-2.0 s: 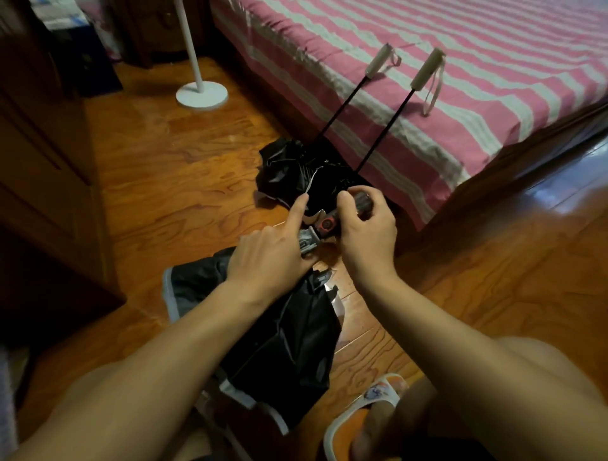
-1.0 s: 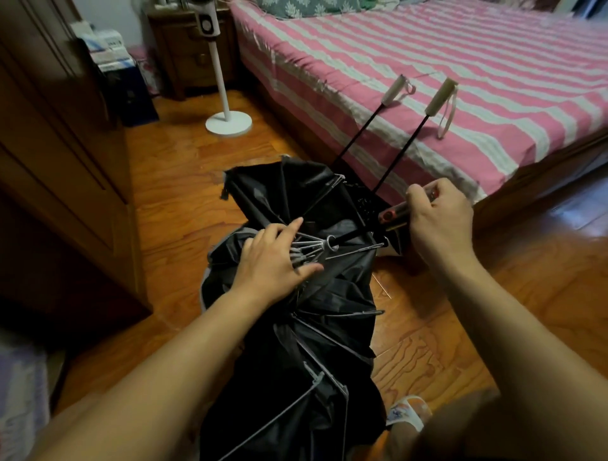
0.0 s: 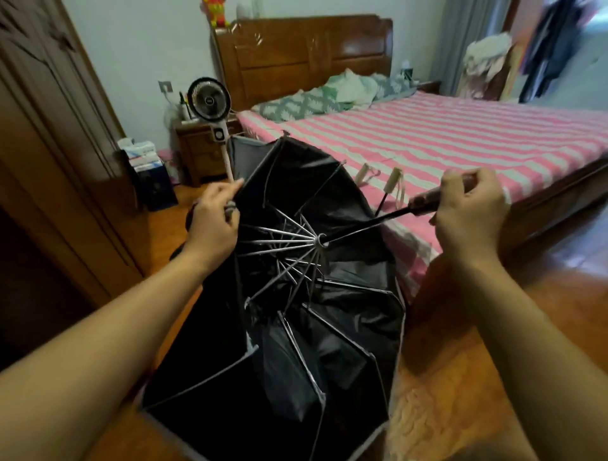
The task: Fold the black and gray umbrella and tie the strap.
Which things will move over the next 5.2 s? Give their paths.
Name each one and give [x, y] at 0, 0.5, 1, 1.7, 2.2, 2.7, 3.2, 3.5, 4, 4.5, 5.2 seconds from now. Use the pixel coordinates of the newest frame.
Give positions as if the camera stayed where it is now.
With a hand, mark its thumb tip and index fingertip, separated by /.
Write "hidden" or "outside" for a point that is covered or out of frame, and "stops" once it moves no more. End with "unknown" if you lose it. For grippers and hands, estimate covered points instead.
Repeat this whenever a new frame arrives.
black and gray folding umbrella: [290, 285] [233, 139] [191, 173] [253, 89] [239, 247] [197, 342] [221, 371] [231, 362] [225, 359] [259, 349] [274, 297]
left hand: [229, 212]/[239, 183] [176, 59]/[164, 12] [338, 166]/[348, 162] [270, 171]/[280, 176] [225, 291]/[206, 214] [235, 312]/[230, 285] [255, 341]/[242, 334] [272, 337]/[262, 330] [274, 334]/[269, 326] [299, 321]/[288, 306] [233, 277]/[240, 284]
right hand: [453, 165]/[452, 184] outside [427, 140]/[425, 159] [368, 185]/[364, 196] [411, 289]/[425, 297] [391, 289]/[404, 304] [439, 206]/[435, 216] [375, 272]/[371, 279] [313, 306]/[312, 319] [325, 277]/[327, 292] [360, 252]/[358, 257]

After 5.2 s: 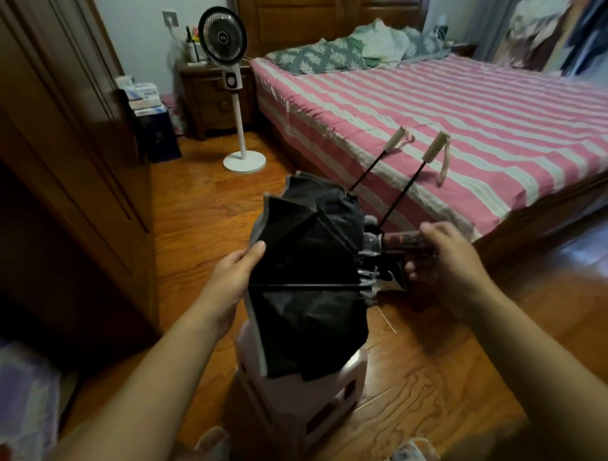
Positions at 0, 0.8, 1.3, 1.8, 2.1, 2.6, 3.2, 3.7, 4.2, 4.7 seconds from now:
black and gray folding umbrella: [312, 271] [308, 333] stops
left hand: [265, 244]/[270, 252] [281, 357]/[275, 356] [296, 330]/[313, 293] [280, 320]/[297, 301] [285, 317]/[300, 309] [285, 320]/[301, 308] [266, 311]/[280, 299] [274, 307]/[286, 292] [285, 286]/[286, 246] [289, 306]/[277, 282]
right hand: [421, 228]/[417, 233] [360, 334]/[356, 336] [341, 350]/[347, 345] [338, 361]/[329, 353] [330, 349]/[328, 331] [331, 365]/[330, 343] [352, 341]/[350, 318] [347, 327]/[353, 314] [370, 290]/[368, 287] [347, 337]/[348, 315]

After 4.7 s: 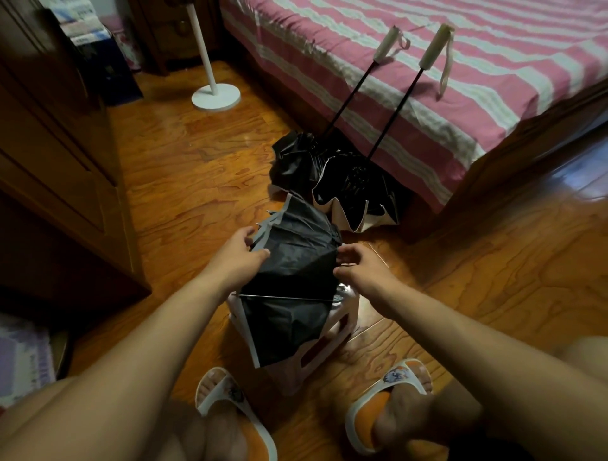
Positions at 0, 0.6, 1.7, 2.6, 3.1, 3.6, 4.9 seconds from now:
black and gray folding umbrella: [293, 278] [290, 277] [293, 271] [283, 189] [247, 152] [259, 220] [294, 264]
left hand: [269, 247]/[254, 222] [275, 237]/[264, 214] [260, 201]/[266, 187] [255, 240]/[270, 242] [290, 198]/[296, 209] [205, 298]/[198, 284] [226, 318]/[236, 286]
right hand: [335, 274]/[336, 251] [334, 262]/[332, 245] [341, 239]/[339, 235] [334, 218]/[335, 230] [288, 203]/[272, 237] [382, 206]/[378, 205] [385, 290]/[380, 285]

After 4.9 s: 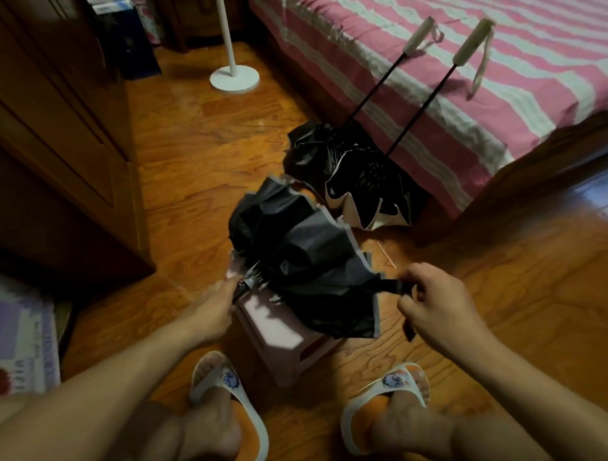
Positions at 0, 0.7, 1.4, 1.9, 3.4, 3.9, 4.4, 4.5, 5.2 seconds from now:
black and gray folding umbrella: [304, 259] [309, 256] [303, 252] [302, 259] [319, 266] stops
left hand: [229, 305]/[242, 275] [344, 251]/[344, 247] [338, 259]/[343, 236] [310, 296]/[308, 284] [312, 317]/[315, 311] [341, 313]/[328, 305] [333, 313]/[330, 306] [336, 310]/[329, 302] [341, 329]/[335, 330]
right hand: [397, 295]/[393, 289] [375, 171]/[367, 160] [346, 226]/[339, 227] [422, 284]/[419, 291] [388, 275]/[388, 282] [398, 298]/[396, 302] [401, 291]/[399, 295] [402, 290]/[399, 294] [402, 298]/[404, 299]

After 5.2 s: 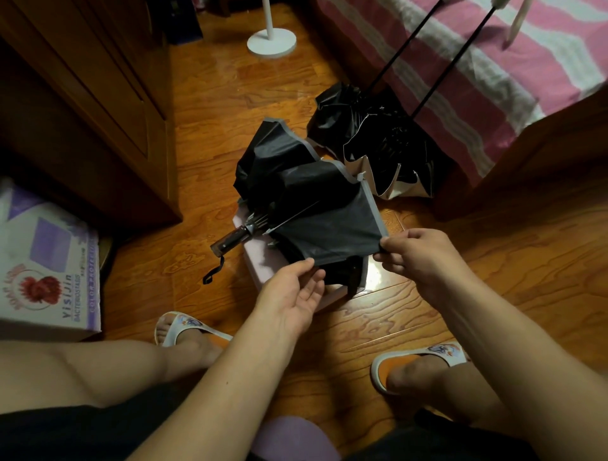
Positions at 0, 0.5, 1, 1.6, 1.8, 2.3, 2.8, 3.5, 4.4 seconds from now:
left hand: [319, 266]/[315, 267] [328, 282]/[327, 283] [254, 219]/[247, 213] [283, 223]/[271, 191] [266, 230]/[258, 215] [279, 215]/[278, 192] [292, 230]/[291, 211] [262, 238]/[262, 235] [304, 238]/[299, 234]
right hand: [382, 243]/[385, 244] [353, 219]/[366, 193] [313, 195]/[326, 175] [336, 195]/[341, 168] [355, 181]/[351, 162] [364, 183]/[356, 168] [374, 186]/[370, 174] [331, 215]/[340, 197] [376, 233]/[378, 221]

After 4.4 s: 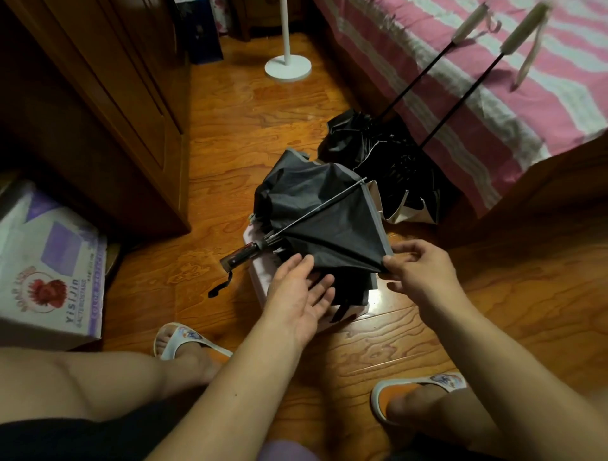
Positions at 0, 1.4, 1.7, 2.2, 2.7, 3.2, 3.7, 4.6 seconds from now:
black and gray folding umbrella: [316, 226] [314, 229] [316, 227] [315, 230] [309, 229] [296, 222] [309, 224] [312, 224]
left hand: [315, 259]/[310, 254] [314, 288]/[311, 283] [316, 287]/[314, 283] [316, 296]/[312, 296] [315, 298]/[311, 299] [267, 268]/[265, 258] [297, 238]/[285, 214] [306, 229]/[302, 209]
right hand: [386, 259]/[388, 248] [371, 282]/[374, 281] [376, 288]/[386, 276] [378, 296]/[383, 285] [304, 174]/[317, 180] [324, 233]/[343, 241] [354, 203]/[368, 221] [359, 198]/[371, 214]

